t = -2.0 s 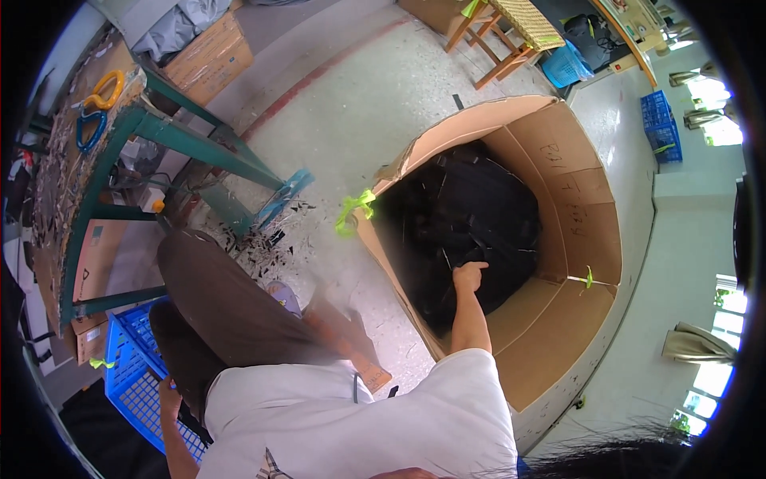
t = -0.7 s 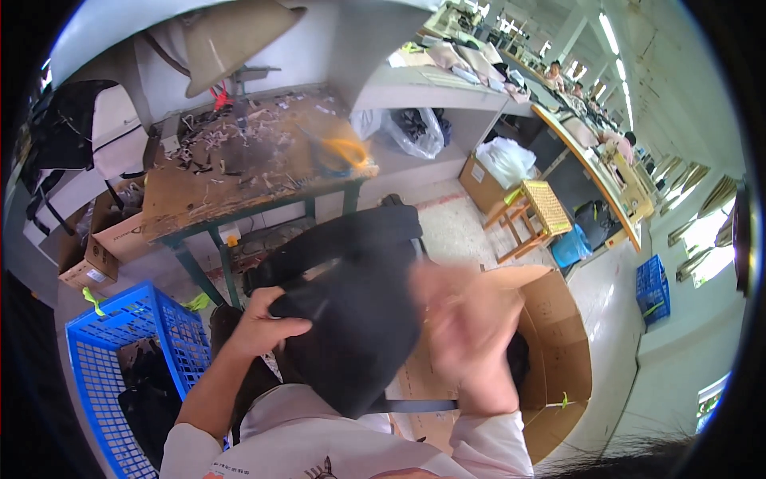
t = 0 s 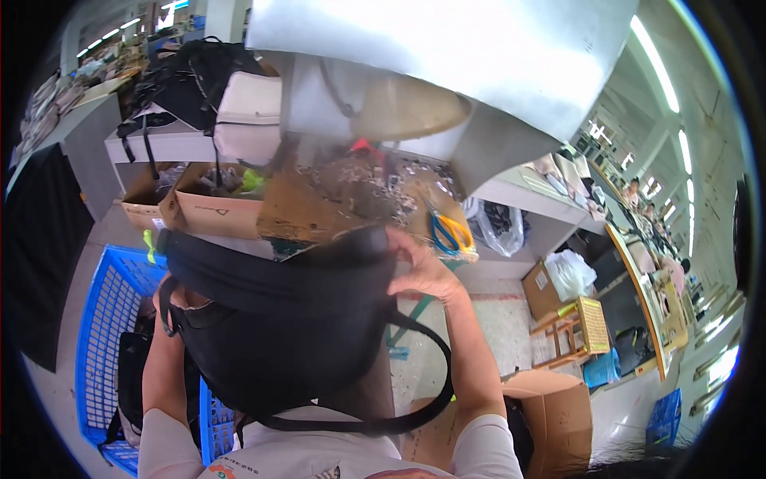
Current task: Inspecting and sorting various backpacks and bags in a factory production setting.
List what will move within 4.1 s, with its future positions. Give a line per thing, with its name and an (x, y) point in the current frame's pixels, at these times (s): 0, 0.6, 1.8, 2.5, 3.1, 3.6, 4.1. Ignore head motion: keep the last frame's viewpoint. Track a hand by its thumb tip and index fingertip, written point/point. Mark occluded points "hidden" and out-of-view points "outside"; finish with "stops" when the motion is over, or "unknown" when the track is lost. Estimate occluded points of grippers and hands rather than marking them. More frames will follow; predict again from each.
beige and black backpack: (285, 329) (279, 227) (306, 264) (310, 257) (293, 268) (175, 282) (243, 272)
left hand: (181, 278)/(188, 260) (223, 168)/(232, 148) (262, 255)/(272, 219) (260, 209)/(261, 201) (234, 239)/(243, 216) (160, 271)/(132, 246) (183, 228)/(161, 195)
right hand: (386, 293)/(380, 235) (362, 235)/(365, 229) (324, 221)/(338, 188) (361, 259)/(362, 254) (351, 286)/(353, 278) (207, 384)/(221, 320) (327, 322)/(314, 284)

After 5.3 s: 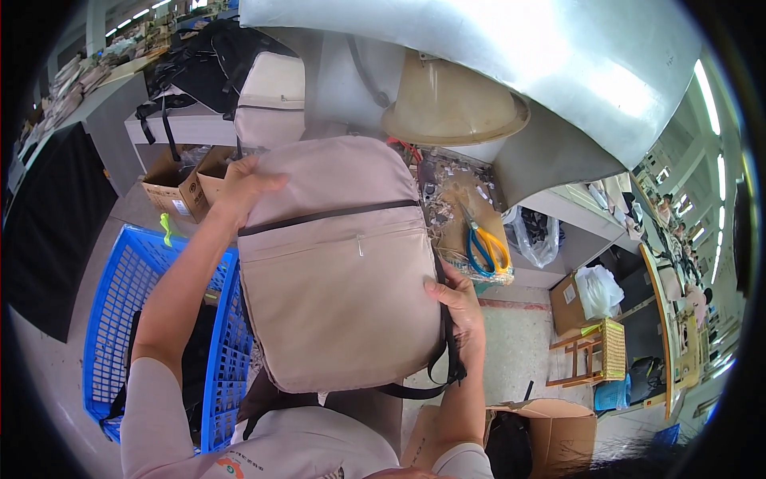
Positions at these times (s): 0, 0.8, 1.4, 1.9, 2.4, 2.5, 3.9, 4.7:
beige and black backpack: (339, 266) (310, 249) (335, 253) (342, 260) (293, 320) (229, 295) (328, 251) (338, 254)
left hand: (285, 181)/(284, 165) (244, 172)/(246, 158) (264, 164)/(271, 157) (262, 171)/(267, 165) (280, 306)/(291, 257) (213, 274)/(202, 255) (232, 255)/(251, 242) (244, 264)/(262, 251)
right hand: (425, 287)/(428, 259) (387, 306)/(397, 276) (418, 285)/(418, 266) (429, 284)/(426, 268) (304, 293)/(299, 265) (303, 249)/(302, 223) (415, 263)/(419, 255) (423, 248)/(423, 236)

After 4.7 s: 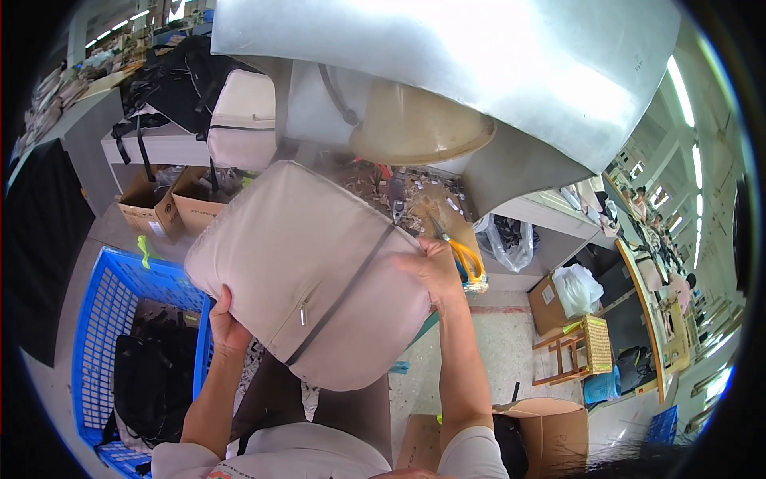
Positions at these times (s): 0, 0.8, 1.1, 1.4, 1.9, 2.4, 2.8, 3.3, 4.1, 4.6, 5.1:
beige and black backpack: (314, 273) (324, 275) (308, 294) (221, 309) (56, 302) hidden hidden hidden hidden hidden hidden
beige and black backpack: hidden hidden hidden hidden (489, 459) (489, 459) (502, 456) (478, 457) (457, 408) (515, 436) (569, 432)
right hand: (396, 263)/(396, 252) (418, 286)/(420, 275) (407, 327)/(412, 317) (334, 361)/(334, 346) (512, 447)/(512, 446) (469, 456)/(457, 465) (508, 459)/(505, 459) (422, 431)/(424, 422) (383, 425)/(443, 419) (430, 429)/(453, 422) (539, 478)/(547, 466)

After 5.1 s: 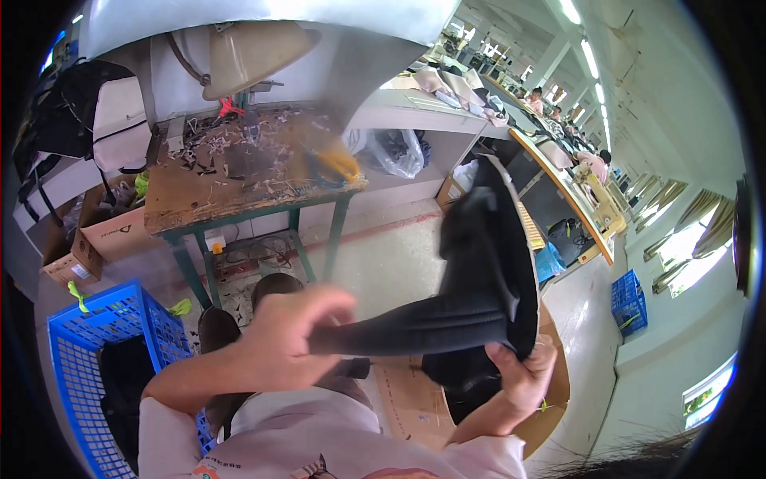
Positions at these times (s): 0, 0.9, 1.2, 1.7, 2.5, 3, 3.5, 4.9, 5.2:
beige and black backpack: (488, 275) (206, 259) (209, 245) (207, 247) (159, 256) (161, 205) (169, 195) (138, 270) (182, 238)
left hand: (348, 351)/(353, 302) (146, 239)/(134, 211) (153, 215)/(145, 192) (153, 212)/(144, 191) (121, 225)/(125, 212) (155, 139)/(155, 130) (170, 130)/(171, 122) (68, 279)/(71, 266) (113, 219)/(116, 209)
right hand: (485, 335)/(487, 320) (254, 244)/(252, 236) (252, 215)/(248, 212) (255, 222)/(251, 216) (245, 232)/(239, 214) (239, 185)/(234, 186) (252, 186)/(246, 185) (238, 251)/(225, 221) (283, 230)/(278, 210)

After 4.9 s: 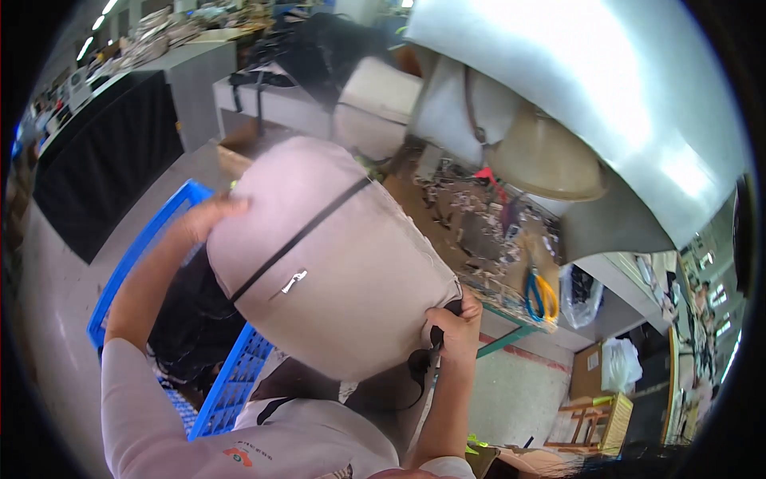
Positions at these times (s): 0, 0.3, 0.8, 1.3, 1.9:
beige and black backpack: (333, 257) (391, 265) (414, 272) (418, 284) (419, 288)
left hand: (252, 200)/(261, 190) (339, 195)/(343, 185) (387, 194)/(384, 185) (397, 213)/(395, 202) (374, 230)/(379, 178)
right hand: (431, 316)/(438, 281) (476, 324)/(484, 303) (492, 327)/(498, 309) (493, 343)/(499, 325) (492, 357)/(501, 334)

